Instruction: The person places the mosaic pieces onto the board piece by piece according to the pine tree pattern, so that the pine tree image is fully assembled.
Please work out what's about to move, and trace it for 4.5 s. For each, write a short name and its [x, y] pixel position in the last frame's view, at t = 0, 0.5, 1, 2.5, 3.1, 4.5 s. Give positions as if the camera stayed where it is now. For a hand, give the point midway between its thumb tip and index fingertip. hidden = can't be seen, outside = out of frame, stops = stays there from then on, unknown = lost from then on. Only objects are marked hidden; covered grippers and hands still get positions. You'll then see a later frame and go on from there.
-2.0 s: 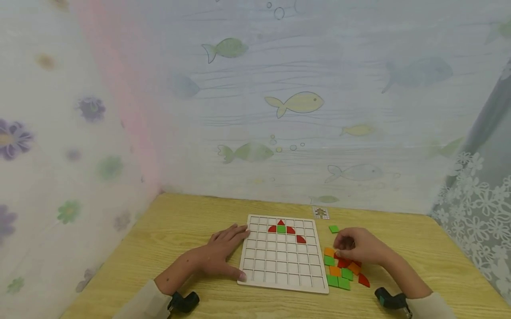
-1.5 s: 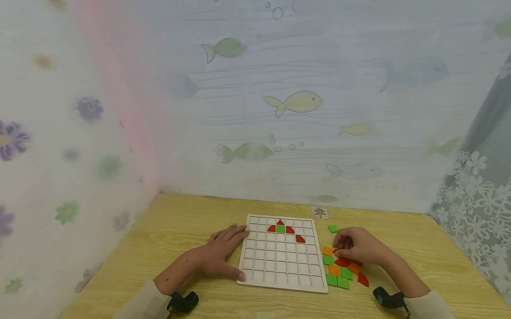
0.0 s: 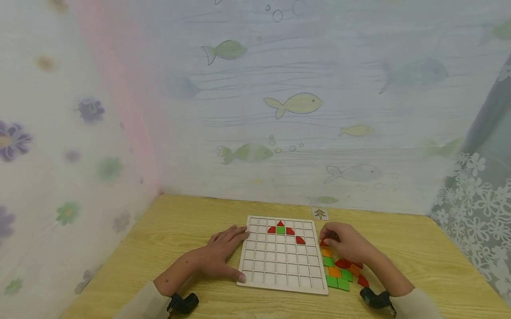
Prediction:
red quarter-circle mosaic piece: [323, 244] [306, 240] [288, 238] [261, 236] stops
right hand: [320, 240] [301, 237] [284, 235] [260, 233] [260, 234] [306, 236]

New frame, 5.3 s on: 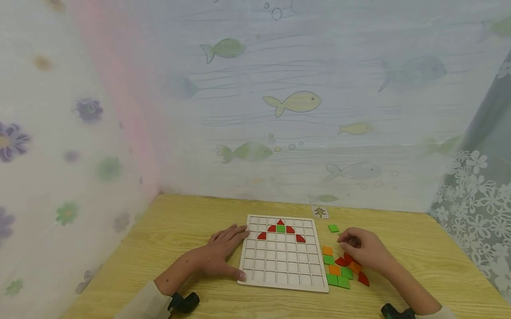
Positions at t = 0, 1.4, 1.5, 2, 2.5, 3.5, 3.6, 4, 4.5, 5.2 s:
right hand: [336, 244] [352, 257] [352, 257] [350, 254] [347, 251] [347, 255] [347, 255] [348, 256] [345, 268] [342, 272]

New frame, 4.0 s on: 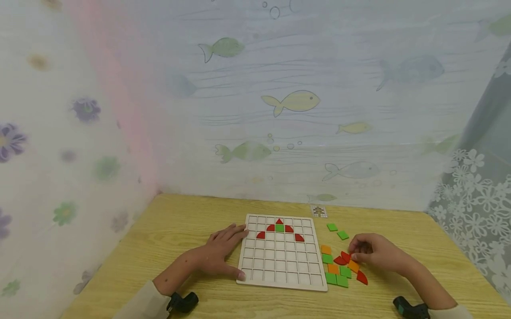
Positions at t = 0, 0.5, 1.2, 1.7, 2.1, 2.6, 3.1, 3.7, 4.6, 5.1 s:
green square mosaic piece: [345, 271] [344, 271] [344, 272] [341, 270] [324, 250] [295, 236] [275, 234] [270, 235] stops
right hand: [346, 254] [343, 266] [340, 270] [340, 267] [322, 248] [294, 234] [274, 231] [269, 233] [276, 235] [295, 246]

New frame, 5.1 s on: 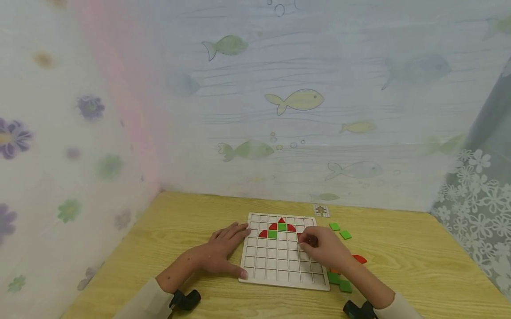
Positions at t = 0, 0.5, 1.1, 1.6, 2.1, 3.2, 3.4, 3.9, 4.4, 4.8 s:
green square mosaic piece: [345, 286] [345, 286] [346, 287] [346, 286] [346, 287] [330, 267] [321, 257] [304, 244] [293, 235] [293, 238]
right hand: [297, 246] [323, 265] [346, 286] [344, 286] [346, 286] [326, 264] [318, 253] [301, 240] [292, 232] [291, 235]

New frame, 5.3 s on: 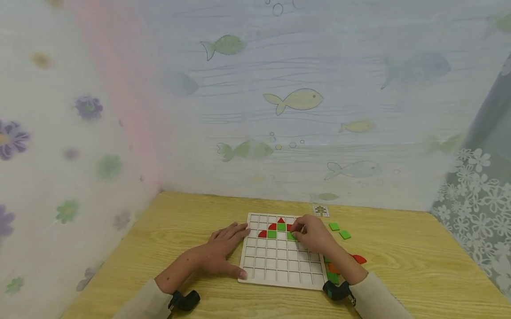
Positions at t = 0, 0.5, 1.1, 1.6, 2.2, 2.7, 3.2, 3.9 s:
orange square mosaic piece: [333, 268] [333, 268] [333, 268] [333, 268] [335, 269] [336, 268] [337, 270] [326, 259]
right hand: [290, 234] [294, 232] [309, 242] [324, 254] [332, 270] [332, 270] [333, 270] [324, 257]

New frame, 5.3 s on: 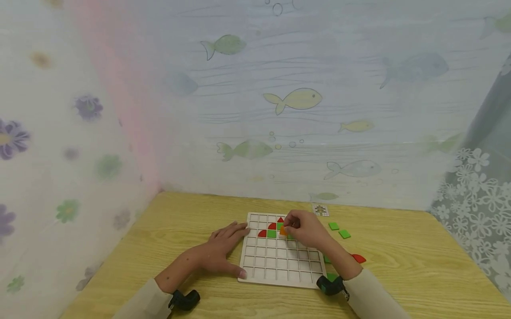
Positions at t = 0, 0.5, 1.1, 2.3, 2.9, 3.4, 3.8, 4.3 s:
right hand: [283, 229] [281, 230] [280, 230] [283, 232] [305, 235] [327, 245] [334, 257] [335, 259]

